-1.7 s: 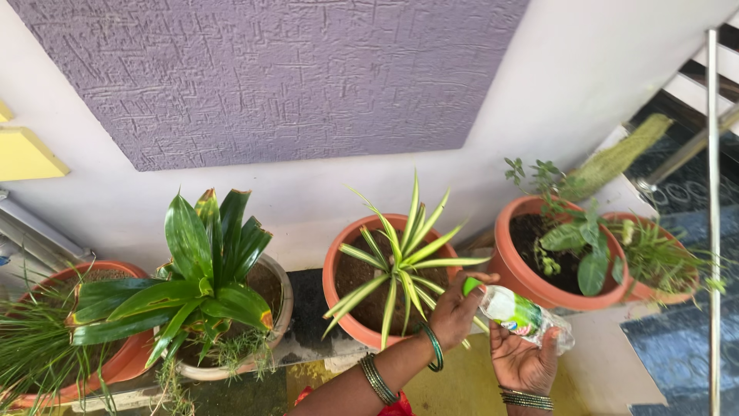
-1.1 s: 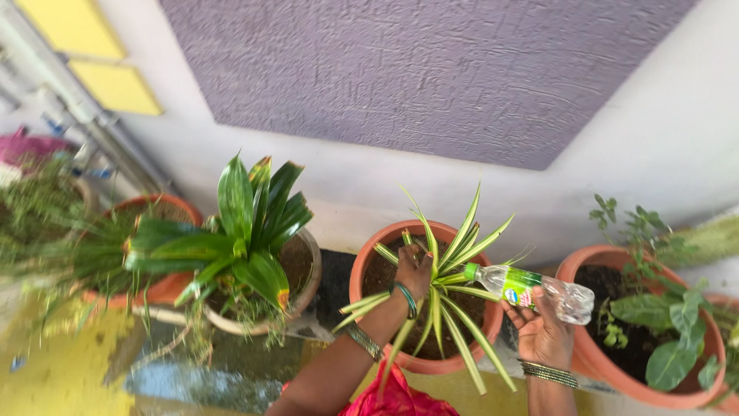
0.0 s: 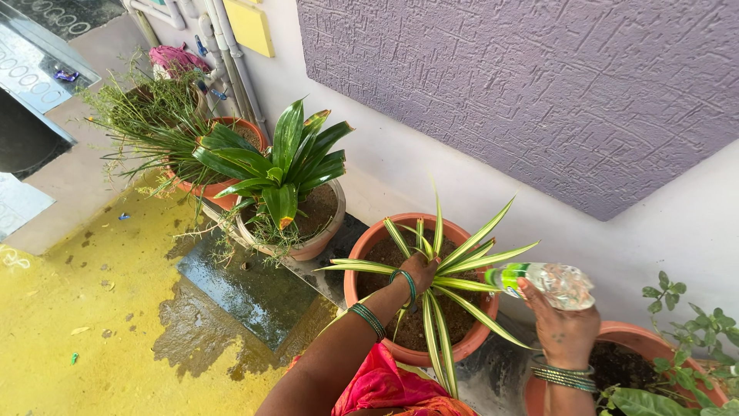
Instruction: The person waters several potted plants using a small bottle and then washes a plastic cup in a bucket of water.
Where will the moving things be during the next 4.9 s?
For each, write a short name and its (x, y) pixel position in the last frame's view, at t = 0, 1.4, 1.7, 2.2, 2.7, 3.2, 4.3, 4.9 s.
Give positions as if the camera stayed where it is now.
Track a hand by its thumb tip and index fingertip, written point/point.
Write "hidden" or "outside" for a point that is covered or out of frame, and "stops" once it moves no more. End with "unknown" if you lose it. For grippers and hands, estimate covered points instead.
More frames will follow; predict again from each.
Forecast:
small clear plastic bottle with green cap and label: (543, 283) (469, 249) (454, 235) (432, 227) (398, 244) (457, 277) (447, 290) (455, 304)
left hand: (440, 257)/(426, 268) (411, 278)/(400, 273) (405, 278)/(394, 277) (382, 260)/(376, 257) (370, 250)/(350, 249) (394, 281)/(396, 285) (392, 292)/(396, 287) (400, 290)/(408, 299)
right hand: (527, 283)/(541, 276) (453, 252)/(465, 243) (435, 240)/(447, 227) (415, 227)/(427, 224) (384, 245)/(395, 241) (441, 275)/(457, 274) (435, 287)/(454, 287) (437, 299)/(457, 298)

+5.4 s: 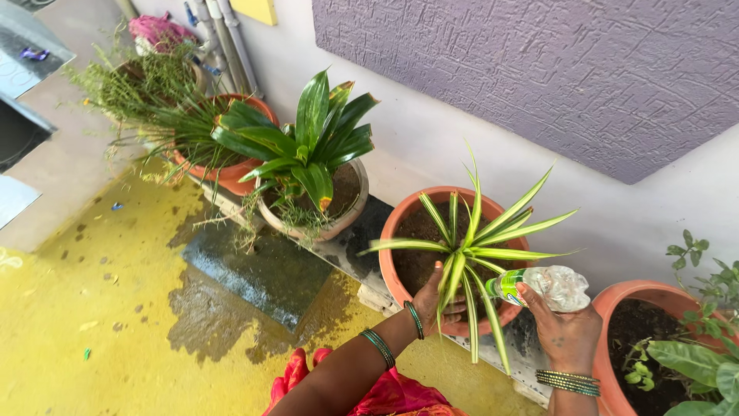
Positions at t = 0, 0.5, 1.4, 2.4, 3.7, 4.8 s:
small clear plastic bottle with green cap and label: (542, 288) (554, 300) (586, 318) (590, 290) (595, 275) (604, 243)
left hand: (438, 263)/(474, 285) (437, 280)/(475, 291) (457, 286)/(480, 287) (446, 287)/(474, 284) (442, 278)/(460, 276) (430, 253)/(452, 260)
right hand: (522, 287)/(536, 281) (537, 303)/(546, 294) (567, 323)/(578, 312) (575, 287)/(587, 279) (577, 275)/(586, 270) (584, 237)/(606, 235)

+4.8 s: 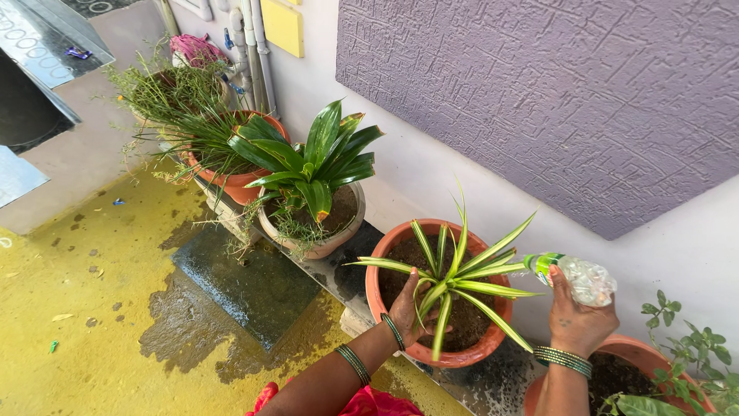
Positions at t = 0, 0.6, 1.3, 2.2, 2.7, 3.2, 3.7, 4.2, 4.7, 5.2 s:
small clear plastic bottle with green cap and label: (573, 276) (542, 277) (597, 240) (540, 267) (570, 277) (582, 284) (545, 285) (571, 306) (546, 303) (496, 296)
left hand: (414, 271)/(434, 283) (419, 263)/(437, 279) (414, 263)/(433, 278) (412, 263)/(429, 280) (412, 264)/(432, 277) (412, 266)/(435, 278) (415, 268)/(436, 276) (425, 273)/(444, 291) (441, 292)/(423, 285) (483, 320)/(499, 265)
right hand: (555, 269)/(576, 270) (527, 272)/(544, 274) (584, 227)/(601, 233) (527, 260)/(543, 261) (555, 265)/(573, 270) (567, 271)/(586, 282) (535, 278)/(548, 281) (556, 297)/(578, 299) (528, 300)/(539, 296) (476, 303)/(499, 281)

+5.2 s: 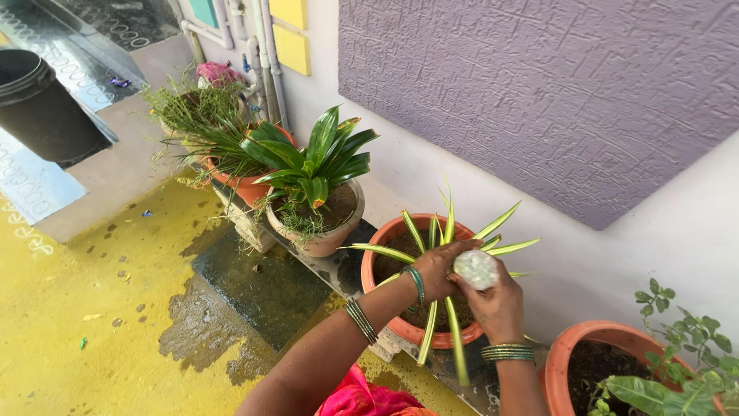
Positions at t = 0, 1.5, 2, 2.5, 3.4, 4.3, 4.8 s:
small clear plastic bottle with green cap and label: (475, 270) (412, 199) (415, 202) (412, 214) (404, 197) (404, 207) (434, 224)
left hand: (462, 293)/(477, 242) (397, 184)/(411, 185) (402, 188)/(417, 188) (417, 211)/(418, 201) (401, 189)/(405, 183) (394, 197)/(407, 194) (448, 235)/(441, 219)
right hand: (455, 277)/(478, 258) (420, 293)/(439, 280) (422, 292)/(439, 285) (422, 288)/(440, 282) (423, 289)/(438, 285) (424, 288)/(439, 285) (424, 287)/(451, 273)

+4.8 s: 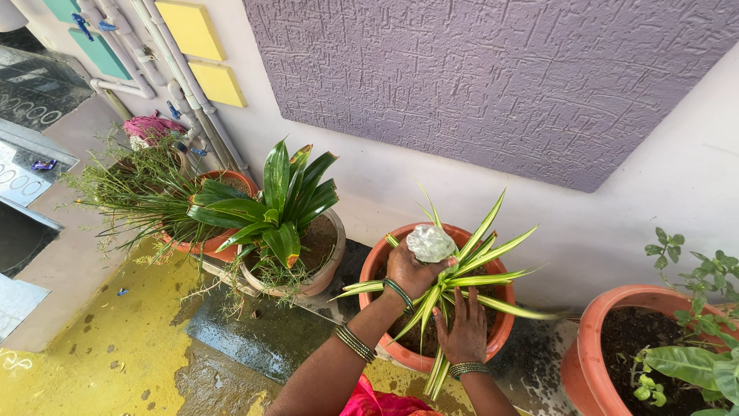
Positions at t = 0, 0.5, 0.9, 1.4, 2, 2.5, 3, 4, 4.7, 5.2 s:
small clear plastic bottle with green cap and label: (430, 246) (451, 237) (472, 228) (474, 218) (455, 220) (473, 203) (470, 219) (399, 280) (394, 288) (381, 297)
left hand: (448, 256)/(435, 237) (472, 251)/(457, 229) (495, 241)/(480, 217) (487, 220)/(480, 204) (474, 230)/(455, 208) (477, 192)/(476, 187) (498, 229)/(467, 207) (423, 289)/(401, 264) (401, 290)/(400, 266) (396, 323)/(374, 276)
right hand: (435, 310)/(460, 286) (434, 311)/(459, 286) (434, 311)/(458, 288) (433, 311)/(457, 287) (433, 311)/(456, 289) (432, 312)/(454, 292) (431, 313)/(452, 292) (430, 312)/(447, 294) (426, 296)/(414, 299) (409, 306)/(406, 306)

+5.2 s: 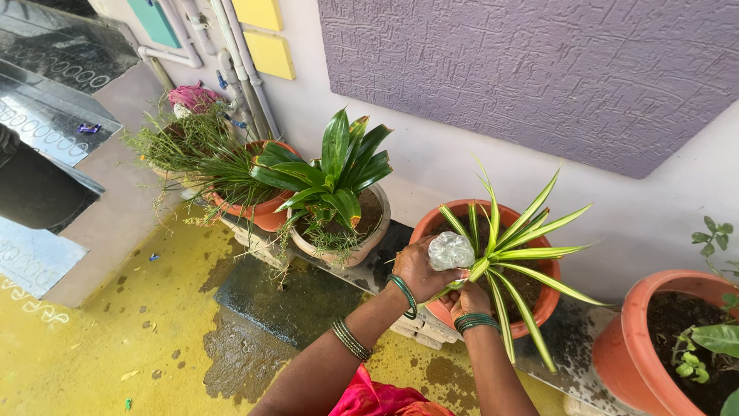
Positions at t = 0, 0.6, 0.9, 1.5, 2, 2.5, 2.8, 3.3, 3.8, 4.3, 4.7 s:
small clear plastic bottle with green cap and label: (450, 254) (459, 235) (447, 230) (474, 233) (440, 240) (440, 242) (487, 256) (535, 273) (568, 275) (627, 264) (668, 291)
left hand: (467, 277)/(441, 236) (478, 251)/(461, 222) (463, 247)/(443, 215) (485, 254)/(461, 212) (445, 260)/(428, 220) (454, 263)/(439, 231) (500, 276)/(484, 238) (532, 287)/(524, 246) (568, 293)/(551, 252) (543, 271)/(545, 282) (559, 283)/(562, 283)
right hand: (457, 275)/(454, 275) (456, 267)/(456, 270) (457, 253)/(449, 253) (451, 260)/(447, 259) (440, 264)/(439, 260) (470, 255)/(460, 265) (520, 273)/(502, 278) (528, 299)/(532, 289) (554, 294)/(566, 268) (599, 274)/(604, 267) (638, 295)/(645, 292)

